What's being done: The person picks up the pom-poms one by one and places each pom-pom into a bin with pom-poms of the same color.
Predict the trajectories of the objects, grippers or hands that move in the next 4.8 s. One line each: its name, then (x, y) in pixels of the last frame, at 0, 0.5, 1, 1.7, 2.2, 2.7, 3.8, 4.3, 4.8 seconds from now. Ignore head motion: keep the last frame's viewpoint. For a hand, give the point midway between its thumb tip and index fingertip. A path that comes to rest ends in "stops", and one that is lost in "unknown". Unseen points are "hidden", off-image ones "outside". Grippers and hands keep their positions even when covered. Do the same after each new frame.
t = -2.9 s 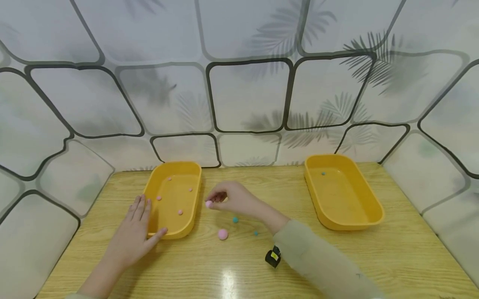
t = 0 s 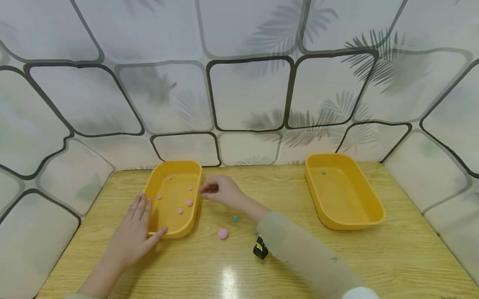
large pink pom-pom: (223, 233) (223, 233) (223, 233) (223, 234) (222, 233) (220, 223) (190, 191) (184, 190) (179, 184)
right hand: (201, 194) (218, 207) (222, 224) (221, 235) (221, 232) (219, 223) (189, 191) (184, 190) (186, 187)

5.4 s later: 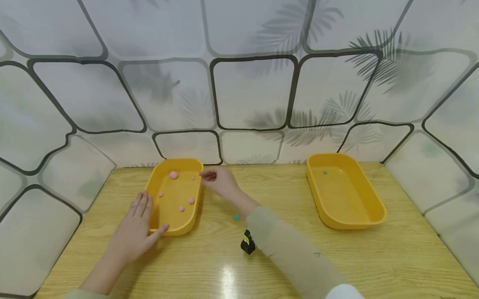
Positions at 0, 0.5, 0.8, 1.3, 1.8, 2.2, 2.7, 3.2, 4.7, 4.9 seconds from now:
left hand: (160, 210) (159, 210) (160, 210) (160, 210) (161, 210) (162, 211) (167, 208) (194, 207) (236, 209) (237, 211)
right hand: (200, 178) (223, 170) (243, 166) (293, 162) (342, 172) (363, 182) (363, 189) (360, 191) stops

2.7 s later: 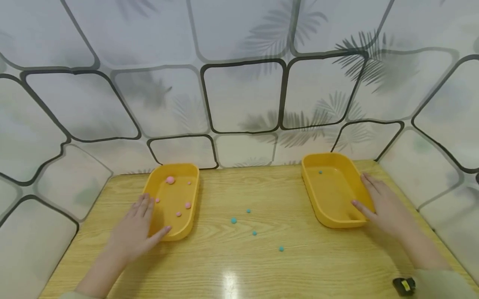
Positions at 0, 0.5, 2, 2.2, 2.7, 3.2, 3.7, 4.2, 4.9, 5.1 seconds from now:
medium blue pom-pom: (234, 220) (234, 220) (234, 220) (234, 220) (234, 220) (233, 219) (236, 214) (254, 200) (298, 195) (307, 192)
left hand: (163, 213) (190, 211) (232, 212) (233, 214) (236, 219) (236, 220) (237, 214) (256, 201) (299, 195) (307, 191)

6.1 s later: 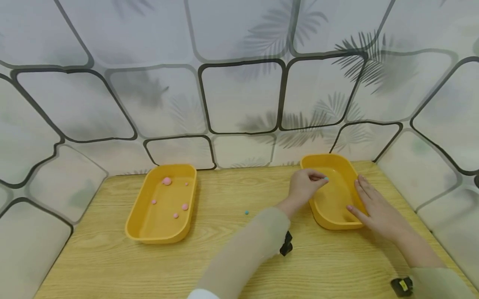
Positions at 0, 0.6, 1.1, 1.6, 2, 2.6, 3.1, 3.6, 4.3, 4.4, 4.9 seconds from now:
medium blue pom-pom: (326, 179) (325, 183) (332, 170) stops
left hand: (327, 179) (324, 177) (309, 177) (284, 179) (272, 186) (258, 194) (250, 200) (249, 208) stops

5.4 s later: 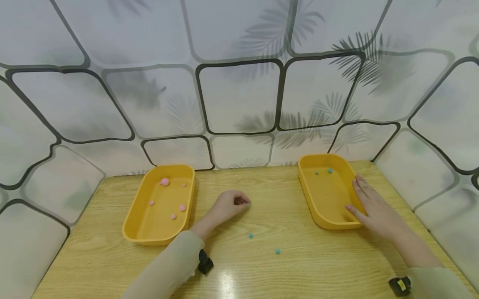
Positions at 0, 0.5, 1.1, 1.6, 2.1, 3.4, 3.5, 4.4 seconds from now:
small blue pom-pom: (249, 204) (268, 198) (300, 188) (314, 182) (317, 177) (334, 172) stops
left hand: (250, 204) (269, 197) (299, 187) (313, 182) (316, 178) (312, 179) (312, 180) (293, 189)

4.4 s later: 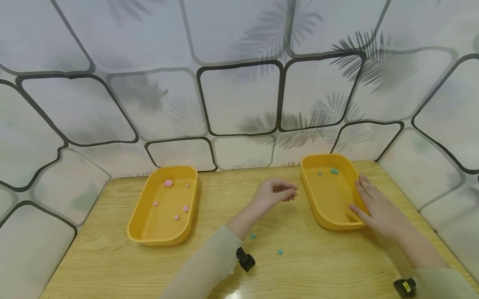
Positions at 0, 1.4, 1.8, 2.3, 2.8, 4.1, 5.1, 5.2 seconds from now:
small blue pom-pom: (253, 237) (253, 237) (253, 237) (253, 237) (253, 237) (257, 230) (283, 210) (286, 208)
left hand: (295, 190) (256, 215) (255, 222) (255, 233) (255, 235) (258, 230) (284, 208) (287, 207)

